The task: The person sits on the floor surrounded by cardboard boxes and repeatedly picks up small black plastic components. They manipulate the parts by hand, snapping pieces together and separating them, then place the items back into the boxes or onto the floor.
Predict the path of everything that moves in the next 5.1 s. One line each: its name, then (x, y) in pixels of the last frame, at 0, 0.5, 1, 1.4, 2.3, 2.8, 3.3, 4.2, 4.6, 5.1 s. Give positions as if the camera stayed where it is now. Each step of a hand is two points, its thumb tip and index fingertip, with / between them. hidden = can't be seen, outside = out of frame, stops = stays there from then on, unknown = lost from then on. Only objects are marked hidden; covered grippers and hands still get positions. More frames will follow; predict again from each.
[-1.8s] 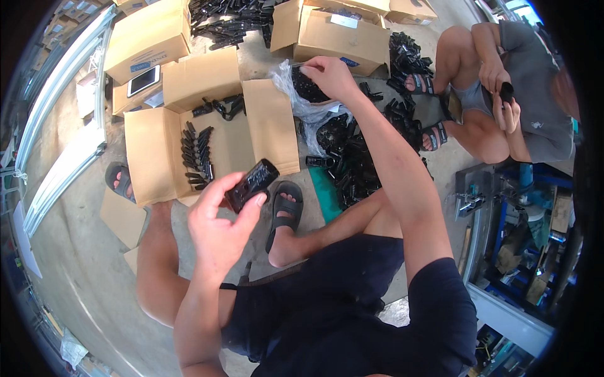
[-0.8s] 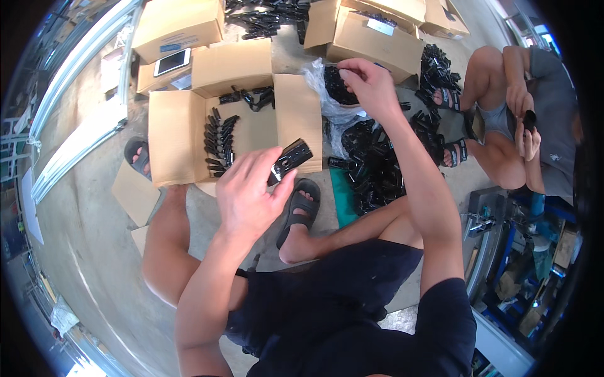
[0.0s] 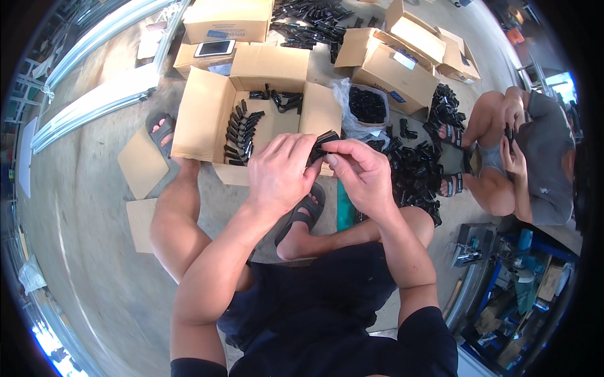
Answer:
black L-shaped pipe connector: (322, 146) (321, 145) (321, 149) (324, 152) (336, 151) (314, 147) (307, 141) (319, 152) (318, 142) (314, 139)
left hand: (315, 160)/(314, 139) (316, 160)/(312, 142) (317, 161)/(313, 142) (328, 162)/(323, 148) (332, 160)/(330, 140) (305, 136)/(308, 126) (293, 127)/(299, 124) (311, 144)/(311, 139) (311, 136)/(308, 127) (315, 143)/(309, 131)
right hand: (332, 158)/(328, 147) (327, 160)/(324, 144) (331, 156)/(330, 132) (336, 157)/(330, 134) (341, 152)/(336, 133) (367, 146)/(369, 146) (361, 156)/(362, 157) (337, 142)/(337, 133) (337, 141)/(336, 136) (320, 146)/(316, 144)

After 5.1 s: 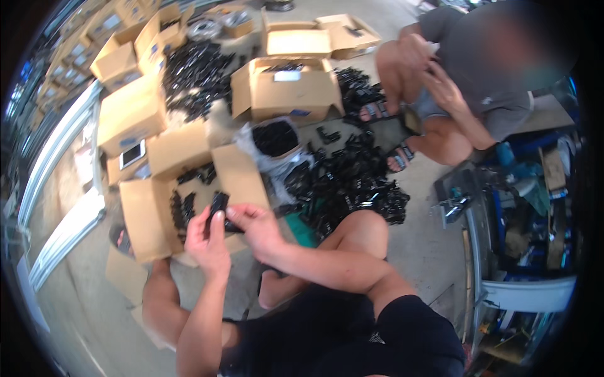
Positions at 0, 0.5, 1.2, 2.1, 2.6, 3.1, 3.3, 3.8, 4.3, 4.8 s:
black L-shaped pipe connector: (220, 209) (215, 214) (224, 213) (221, 205) (221, 204) (222, 206) (222, 208) (224, 206) (225, 206) (203, 220)
left hand: (219, 214)/(211, 206) (213, 222)/(206, 212) (222, 218)/(214, 208) (216, 215)/(209, 205) (216, 213)/(208, 206) (219, 216)/(211, 208) (220, 217)/(211, 208) (219, 215)/(211, 209) (218, 216)/(212, 210) (191, 217)/(192, 211)
right hand: (230, 211)/(227, 210) (225, 219)/(221, 218) (234, 210)/(228, 214) (240, 202)/(229, 200) (239, 200)/(230, 199) (240, 204)/(229, 203) (239, 203)/(228, 203) (241, 201)/(230, 199) (245, 204)/(235, 201) (311, 268)/(299, 243)

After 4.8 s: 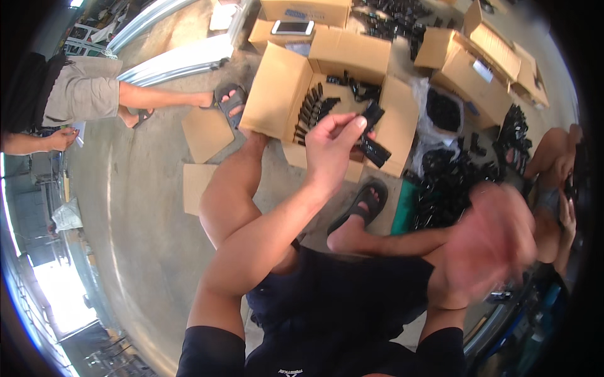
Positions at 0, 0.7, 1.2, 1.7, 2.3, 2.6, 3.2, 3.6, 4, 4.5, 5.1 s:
black L-shaped pipe connector: (370, 135) (376, 140) (395, 163) (401, 161) (384, 150) (370, 145) (382, 141) (395, 148) (395, 147) (393, 151) (402, 151)
small black bolt: hidden hidden hidden hidden hidden hidden (424, 89) (405, 155) (389, 156) (391, 150) hidden
left hand: (362, 123)/(362, 118) (371, 122)/(371, 127) (386, 152)/(383, 140) (391, 174)/(395, 148) (380, 163)/(380, 138) (371, 158)/(366, 134) (377, 150)/(375, 131) (386, 159)/(386, 141) (383, 163)/(386, 143) (394, 162)/(387, 142) (399, 162)/(399, 142)
right hand: (487, 266)/(499, 240) (401, 186)/(400, 153) (392, 177)/(397, 150) (402, 174)/(403, 146) (454, 106)/(455, 108) (432, 113)/(433, 113) (427, 96)/(427, 93) (407, 162)/(411, 150) (399, 162)/(400, 151) (411, 160)/(410, 129) (407, 156)/(405, 138)

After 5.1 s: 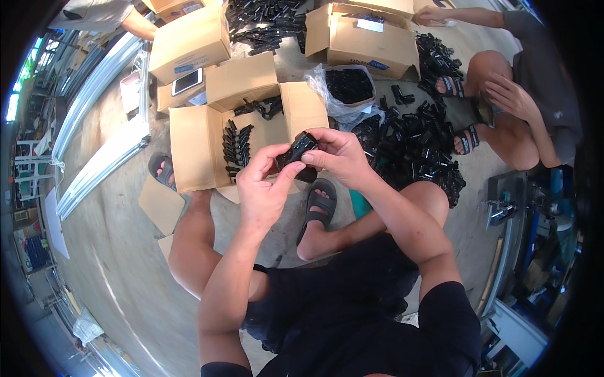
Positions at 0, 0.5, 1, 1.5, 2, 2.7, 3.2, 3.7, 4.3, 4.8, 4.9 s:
black L-shaped pipe connector: (298, 154) (292, 152) (300, 158) (301, 151) (279, 149) (282, 154) (284, 155) (287, 154) (289, 153) stops
left hand: (299, 165)/(290, 148) (282, 151)/(277, 139) (296, 153)/(291, 144) (297, 148)/(291, 142) (276, 143)/(272, 139) (271, 150)/(270, 147) (275, 151)/(274, 148) (280, 153)/(277, 147) (283, 153)/(280, 146) stops
right hand: (305, 156)/(298, 139) (364, 119)/(367, 120) (359, 140)/(359, 140) (359, 137)/(360, 137) (322, 125)/(321, 122) (299, 143)/(297, 138) (291, 152)/(292, 151) (295, 154)/(295, 152) (297, 155)/(297, 153) (299, 157)/(297, 157) (299, 157)/(298, 158)

